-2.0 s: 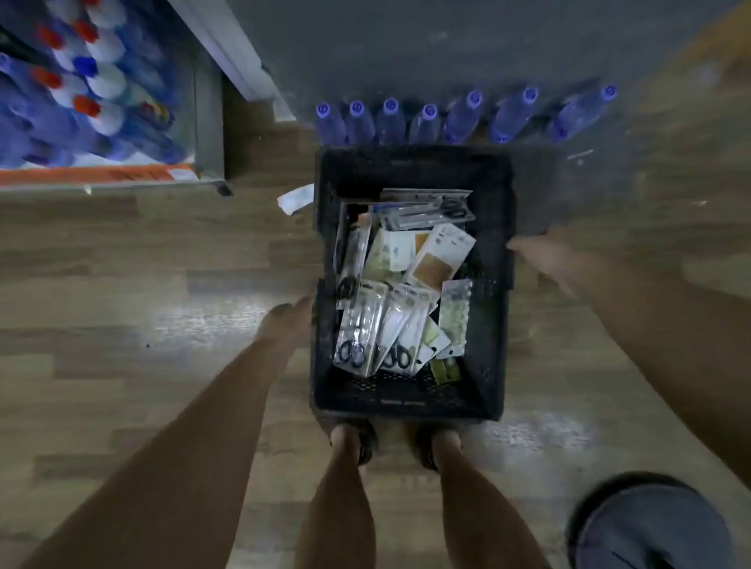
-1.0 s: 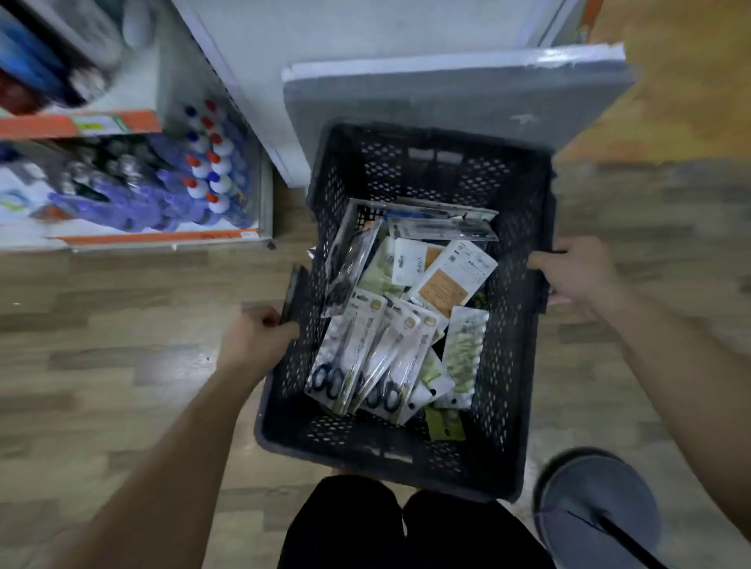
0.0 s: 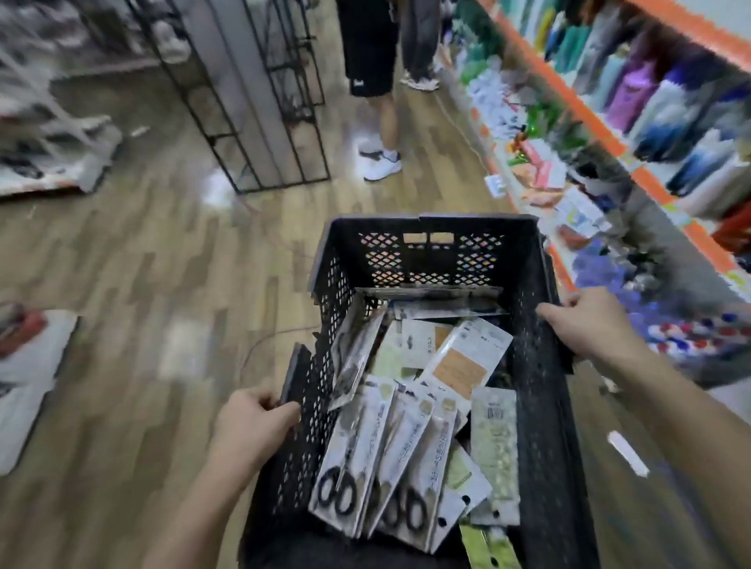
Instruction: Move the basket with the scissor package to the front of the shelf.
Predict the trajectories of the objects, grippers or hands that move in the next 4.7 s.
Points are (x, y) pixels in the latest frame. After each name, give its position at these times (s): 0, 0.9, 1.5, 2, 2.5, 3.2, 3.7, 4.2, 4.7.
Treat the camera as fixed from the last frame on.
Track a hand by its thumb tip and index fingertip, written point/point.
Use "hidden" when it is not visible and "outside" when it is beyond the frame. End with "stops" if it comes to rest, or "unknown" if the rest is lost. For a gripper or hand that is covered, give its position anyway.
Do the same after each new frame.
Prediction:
black plastic basket: (422, 405) (67, 264) outside outside (11, 17) (103, 30) (171, 93) (188, 119) (186, 121)
left hand: (294, 411)/(273, 421) outside outside outside outside (67, 35)/(65, 34) (145, 101)/(146, 102) (163, 125)/(158, 123) (123, 24)/(131, 27)
right hand: (540, 314)/(565, 326) (129, 182)/(134, 182) (34, 79)/(39, 78) (38, 28)/(43, 30) outside (133, 10)/(135, 13) (195, 78)/(192, 75) (209, 109)/(216, 109) (130, 32)/(145, 35)

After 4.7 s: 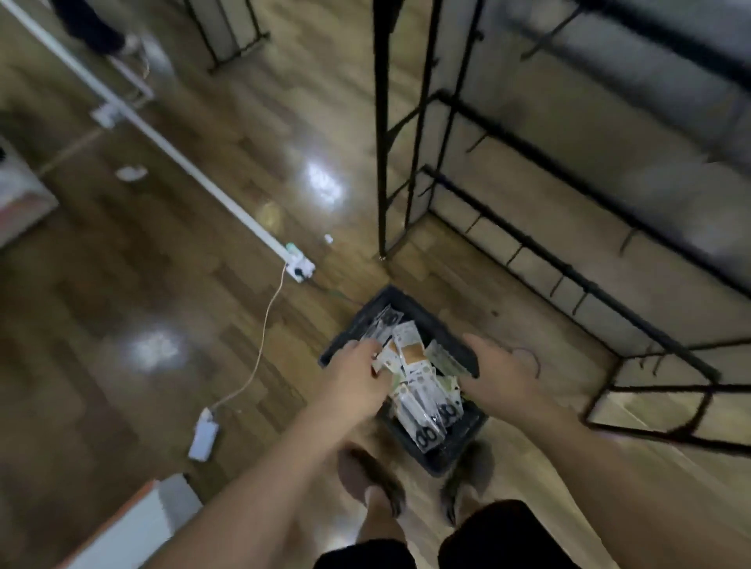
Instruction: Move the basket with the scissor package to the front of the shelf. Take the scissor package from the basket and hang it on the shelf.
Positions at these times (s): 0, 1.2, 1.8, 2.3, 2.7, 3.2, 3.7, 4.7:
packaged black-handled scissors: (425, 401) (425, 401) (425, 401) (425, 401) (425, 401) (425, 401) (428, 402) (412, 379)
left hand: (389, 365)/(381, 343) (415, 441)/(448, 381) (350, 389)/(381, 349) (372, 359)/(393, 333) (383, 371)/(396, 359) (387, 370)/(399, 357) (387, 383)/(400, 372) (400, 373)/(420, 357)
right hand: (461, 377)/(469, 339) outside (450, 522)/(500, 490) (439, 437)/(470, 421) (420, 394)/(432, 384) (415, 381)/(421, 376) (425, 404)/(430, 407) (414, 375)/(412, 370)

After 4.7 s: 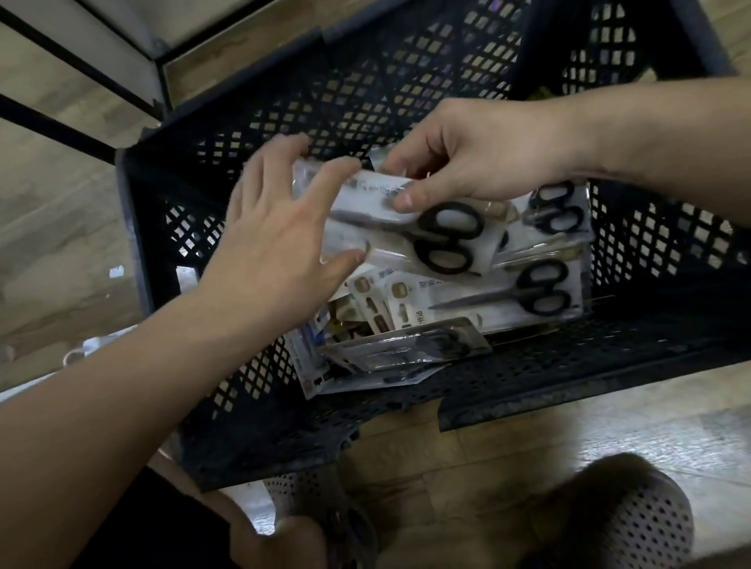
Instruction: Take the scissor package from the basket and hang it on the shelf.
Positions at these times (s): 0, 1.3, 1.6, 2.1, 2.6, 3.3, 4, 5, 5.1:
packaged black-handled scissors: (399, 223) (446, 157) (451, 180) (433, 196) (432, 186) (398, 202) hidden hidden hidden
packaged black-handled scissors: hidden (326, 239) (301, 171) (287, 234) (325, 258) (269, 250) hidden hidden hidden
left hand: (366, 254)/(352, 164) (332, 163)/(331, 151) (285, 154)/(302, 151) (276, 103)/(294, 133) (299, 149)/(319, 162) (216, 186)/(246, 186) unknown
right hand: (394, 211)/(378, 213) (465, 154)/(452, 153) (448, 158)/(413, 169) (436, 178)/(396, 187) (439, 180)/(416, 191) (388, 156)/(382, 185) unknown

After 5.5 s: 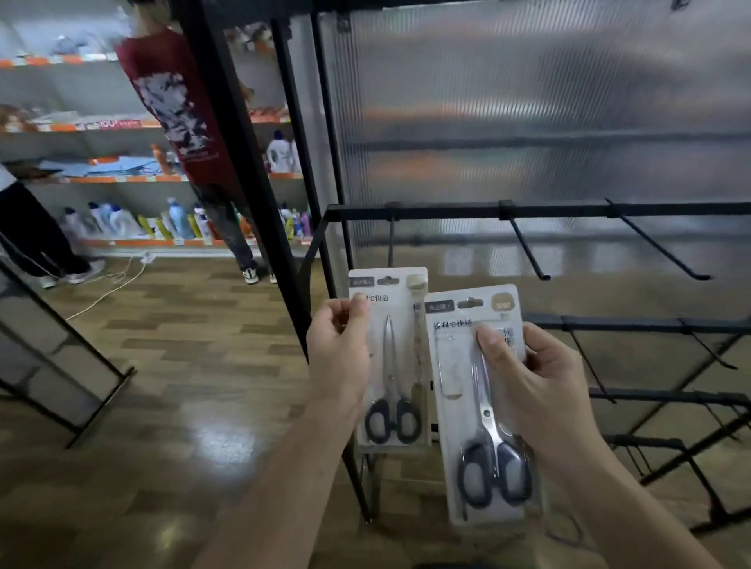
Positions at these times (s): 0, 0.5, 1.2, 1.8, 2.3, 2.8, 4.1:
packaged black-handled scissors: (483, 405) (465, 434) (469, 434) (472, 442) (477, 438) (447, 384) (384, 263)
packaged black-handled scissors: (390, 358) (369, 310) (354, 325) (358, 334) (359, 327) (385, 255) (389, 272)
left hand: (357, 294)/(364, 308) (368, 277)/(370, 294) (360, 277)/(356, 305) (364, 274)/(370, 276) (363, 270)/(369, 288) (366, 238)/(374, 254) (444, 362)/(445, 350)
right hand: (489, 329)/(476, 341) (429, 317)/(433, 340) (412, 327)/(430, 353) (412, 344)/(407, 349) (423, 347)/(418, 345) (398, 298)/(402, 317) (501, 359)/(511, 353)

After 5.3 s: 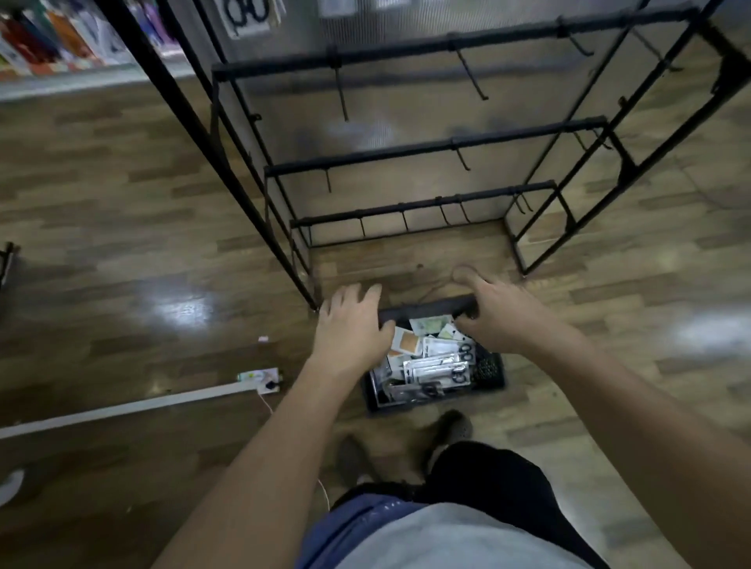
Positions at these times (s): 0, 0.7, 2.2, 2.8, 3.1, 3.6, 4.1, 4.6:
packaged black-handled scissors: hidden (446, 347) (423, 325) (440, 193) (440, 154) (440, 98) (434, 65) (408, 33)
packaged black-handled scissors: hidden (455, 333) (470, 327) (551, 183) (570, 169) (569, 156) (565, 135) (535, 76)
left hand: (389, 319)/(375, 284) (432, 352)/(421, 341) (415, 319)/(417, 318) (403, 184)/(366, 148) (375, 158)/(349, 142) (373, 117)/(373, 101) (421, 123)/(415, 85) (389, 108)/(392, 70)
right hand: (459, 320)/(456, 289) (474, 361)/(470, 350) (471, 355)/(471, 347) (557, 225)/(548, 204) (576, 212)/(561, 187) (577, 199)/(562, 176) (583, 185)/(568, 152) (556, 87)/(550, 78)

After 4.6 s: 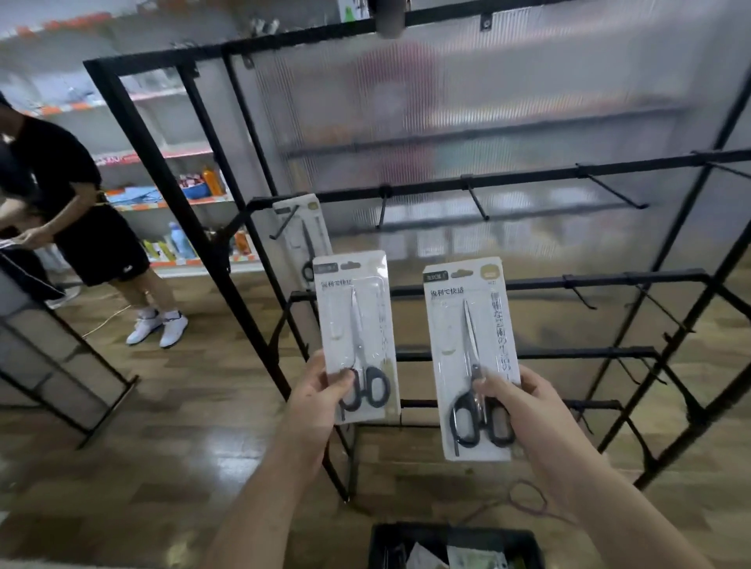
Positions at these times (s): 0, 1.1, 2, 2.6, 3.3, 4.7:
packaged black-handled scissors: (357, 337) (285, 260) (285, 219) hidden hidden hidden
packaged black-handled scissors: (473, 359) (314, 315) (300, 280) (307, 238) (307, 238) hidden
left hand: (352, 372)/(357, 348) (288, 283)/(289, 292) (263, 287)/(270, 279) (274, 294)/(279, 280) (414, 426)/(418, 392) outside
right hand: (475, 378)/(472, 370) (302, 320)/(305, 320) (285, 281)/(295, 294) (294, 276)/(324, 260) (491, 448)/(511, 402) outside

